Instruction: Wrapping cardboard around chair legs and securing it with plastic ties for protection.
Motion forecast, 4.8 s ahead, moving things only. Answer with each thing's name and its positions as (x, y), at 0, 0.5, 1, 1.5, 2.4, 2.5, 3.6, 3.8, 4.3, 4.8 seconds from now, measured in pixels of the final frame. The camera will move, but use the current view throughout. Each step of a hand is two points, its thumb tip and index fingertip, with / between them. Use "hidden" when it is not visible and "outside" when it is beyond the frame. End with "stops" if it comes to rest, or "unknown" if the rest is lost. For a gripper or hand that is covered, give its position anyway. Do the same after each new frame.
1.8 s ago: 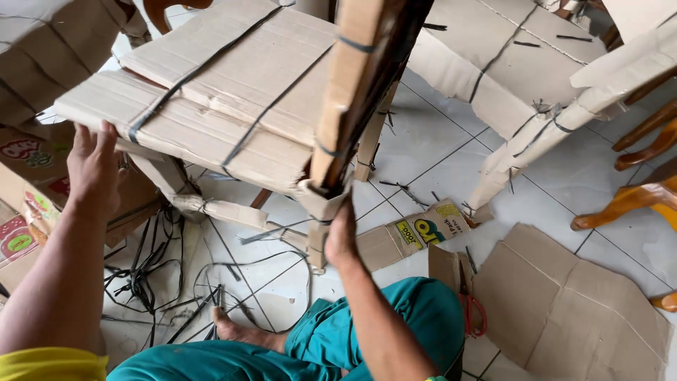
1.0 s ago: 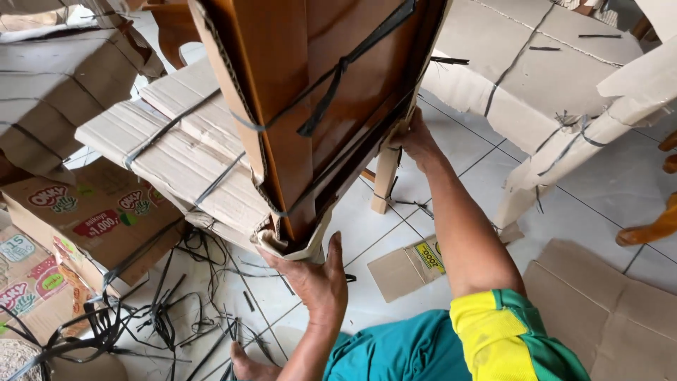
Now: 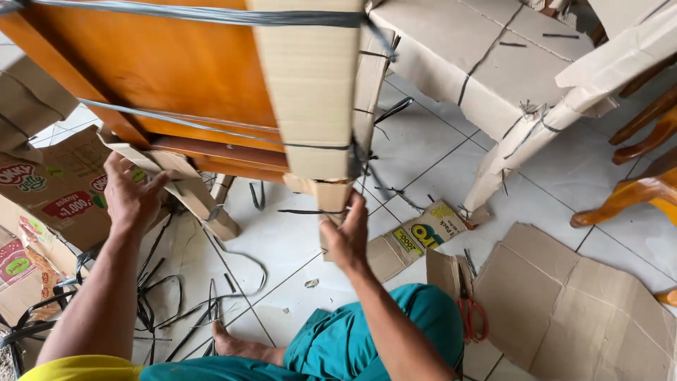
cardboard-wrapped wooden chair: (264, 111) (280, 119) (264, 122) (283, 124) (280, 161) (284, 174) (293, 159) (284, 151) stops
cardboard strip with yellow print: (413, 240) (413, 240) (413, 240) (413, 240) (413, 240) (413, 240) (413, 240) (387, 237) (380, 243) (383, 246)
left hand: (171, 175)/(127, 158) (341, 212)/(276, 183) (339, 195)/(275, 185) (276, 230)/(250, 198) (207, 215)/(192, 203) (213, 225)/(195, 211) (213, 211)/(202, 199) (233, 269)/(209, 258) (272, 310)/(267, 291) (268, 313)/(263, 296)
right hand: (320, 220)/(342, 191) (397, 103)/(381, 115) (376, 83)/(358, 86) (376, 127)/(367, 132) (319, 170)/(319, 154) (324, 179)/(323, 171) (355, 282)/(356, 268) (373, 267)/(384, 245) (373, 266)/(392, 243) (389, 263)/(407, 241)

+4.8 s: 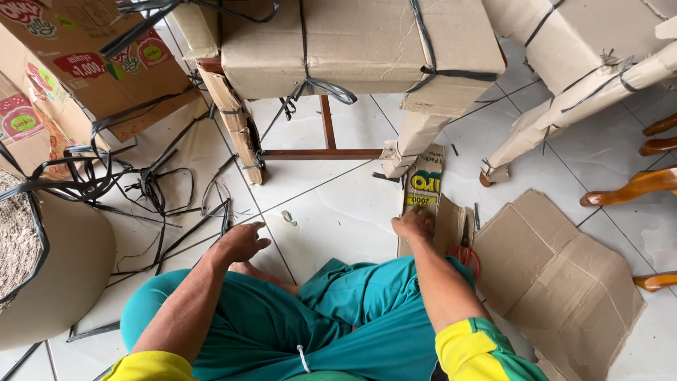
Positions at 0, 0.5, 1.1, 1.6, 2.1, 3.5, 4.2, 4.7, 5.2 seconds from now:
cardboard strip with yellow print: (422, 196) (440, 186) (377, 220) (323, 185) (317, 159) (328, 151) (324, 142) (319, 144) (319, 144)
left hand: (266, 244)/(262, 227) (267, 244)/(263, 227) (250, 181)/(291, 184) (267, 186)/(265, 187) (266, 179)/(268, 193) (293, 162)/(287, 142) (291, 136)/(284, 160) (275, 164)/(277, 166) (286, 155)/(280, 160)
right hand: (397, 221)/(418, 204) (416, 217)/(430, 194) (370, 250)/(360, 223) (368, 173)/(361, 157) (357, 130)/(358, 130) (355, 145)/(364, 148) (362, 147)/(368, 156) stops

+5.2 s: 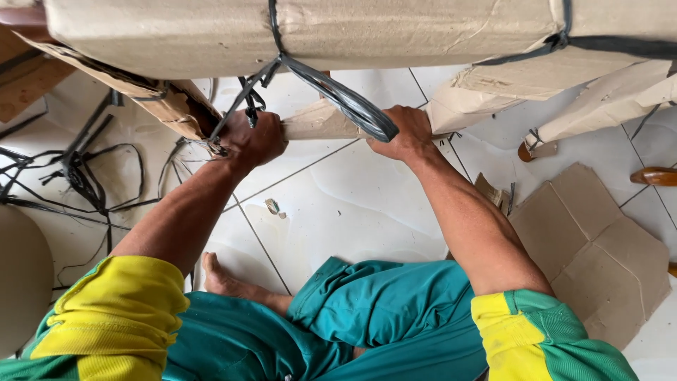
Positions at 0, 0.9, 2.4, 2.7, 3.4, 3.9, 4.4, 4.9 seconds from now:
cardboard strip with yellow print: (323, 122) (330, 135) stops
long black plastic tie: hidden (185, 209) (296, 217) (295, 209) (338, 202) (298, 272) (318, 252) (305, 246)
left hand: (279, 134)/(272, 140) (229, 233)/(225, 230) (193, 199)/(225, 196) (85, 214)/(119, 196) (145, 197)/(177, 190) (293, 245)/(300, 227) (305, 259)/(319, 256) (313, 276)/(312, 301)
right hand: (385, 133)/(386, 141) (363, 240)/(352, 234) (358, 252)/(359, 251) (446, 217)/(436, 221) (467, 205)/(464, 203) (301, 291)/(298, 293) (331, 251)/(318, 234) (317, 265)/(314, 266)

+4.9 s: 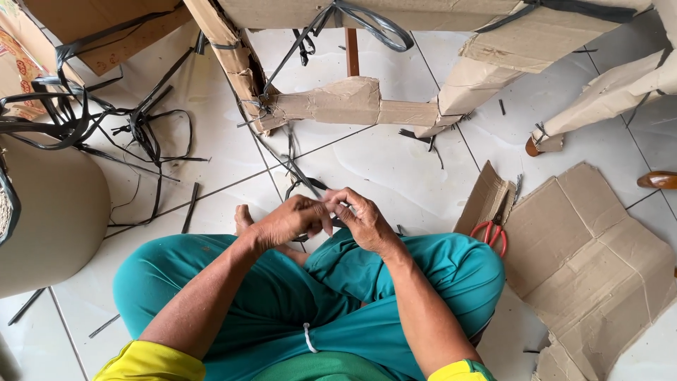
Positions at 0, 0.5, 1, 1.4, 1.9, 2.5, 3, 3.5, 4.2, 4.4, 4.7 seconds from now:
long black plastic tie: (320, 199) (334, 174) (260, 139) stops
short black plastic tie: hidden hidden hidden (476, 133) (382, 161) (330, 212) (338, 209) (341, 213) stops
left hand: (328, 212)/(325, 235) (249, 156)/(245, 162) (103, 159)/(86, 148) (211, 174)/(209, 164) (297, 190)/(299, 189) (325, 193)/(325, 189) (335, 208)/(335, 212) (340, 219)/(339, 222) (337, 215)/(339, 212) (336, 216)/(336, 215) (335, 211)/(334, 209)
right hand: (332, 204)/(330, 207) (420, 192)/(415, 203) (429, 163)/(429, 163) (447, 148)/(448, 151) (390, 192)/(391, 197) (336, 245)/(340, 248) (346, 215)/(341, 215) (346, 209)/(341, 213) (342, 216)/(339, 219) (341, 217)/(337, 220) (348, 211)/(343, 213)

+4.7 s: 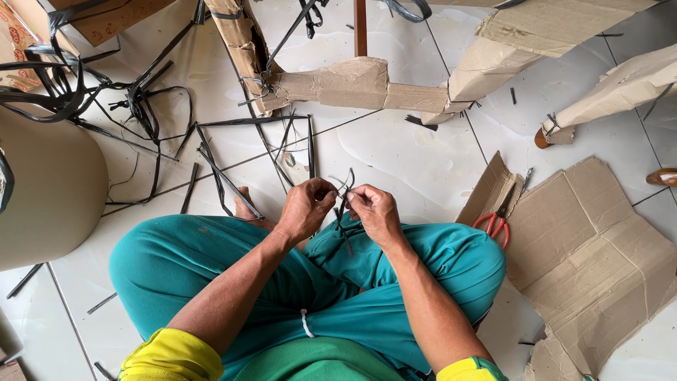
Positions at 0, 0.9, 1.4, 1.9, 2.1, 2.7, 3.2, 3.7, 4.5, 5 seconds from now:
short black plastic tie: (343, 203) (343, 204) (350, 200) (353, 202) (354, 202) (343, 196) (348, 189) (399, 134) (407, 116) (408, 119)
left hand: (337, 197)/(336, 195) (344, 201)/(344, 205) (348, 203)/(347, 208) (365, 213)/(354, 203) (355, 209)/(348, 200) (309, 152)/(304, 186) (341, 143)/(339, 180) (417, 70)/(416, 76) (417, 76)/(400, 93) (432, 110)/(411, 91)
right hand: (350, 197)/(345, 199) (355, 182)/(340, 183) (355, 182)/(351, 189) (352, 185)/(352, 189) (349, 186)/(349, 191) (385, 171)/(386, 179) (359, 191)/(348, 188) (410, 149)/(397, 153) (413, 112)/(411, 121) (407, 113)/(412, 120)

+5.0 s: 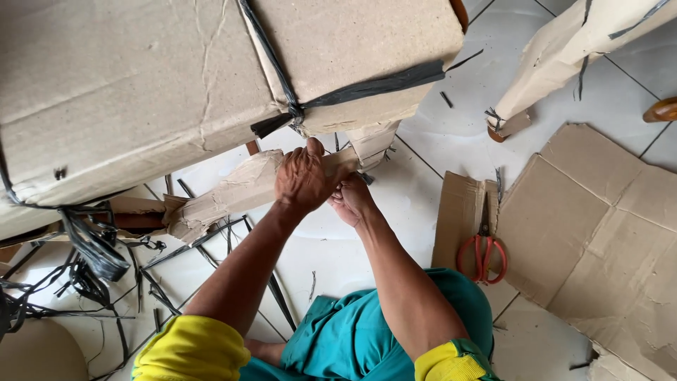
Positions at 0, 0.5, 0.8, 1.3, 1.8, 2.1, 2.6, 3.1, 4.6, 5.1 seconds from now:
short black plastic tie: (328, 186) (328, 191) (329, 194) (338, 178) (338, 173) (334, 167) (330, 172) (323, 166) (337, 175) (330, 176)
left hand: (345, 170)/(318, 158) (329, 146)/(326, 152) (331, 148)/(327, 151) (339, 171)/(340, 168) (338, 180)/(341, 177) (338, 172)/(334, 177) (333, 169)/(330, 160) (323, 170)/(314, 152) (332, 154)/(324, 177) (335, 161)/(326, 170)
right hand: (331, 173)/(338, 179) (333, 172)/(340, 175) (331, 185)/(334, 186) (337, 188)/(336, 188) (338, 175)/(338, 177) (346, 178)/(343, 172) (325, 177)/(331, 171) (329, 181)/(325, 183) (349, 178)/(340, 186) (334, 193)/(334, 200)

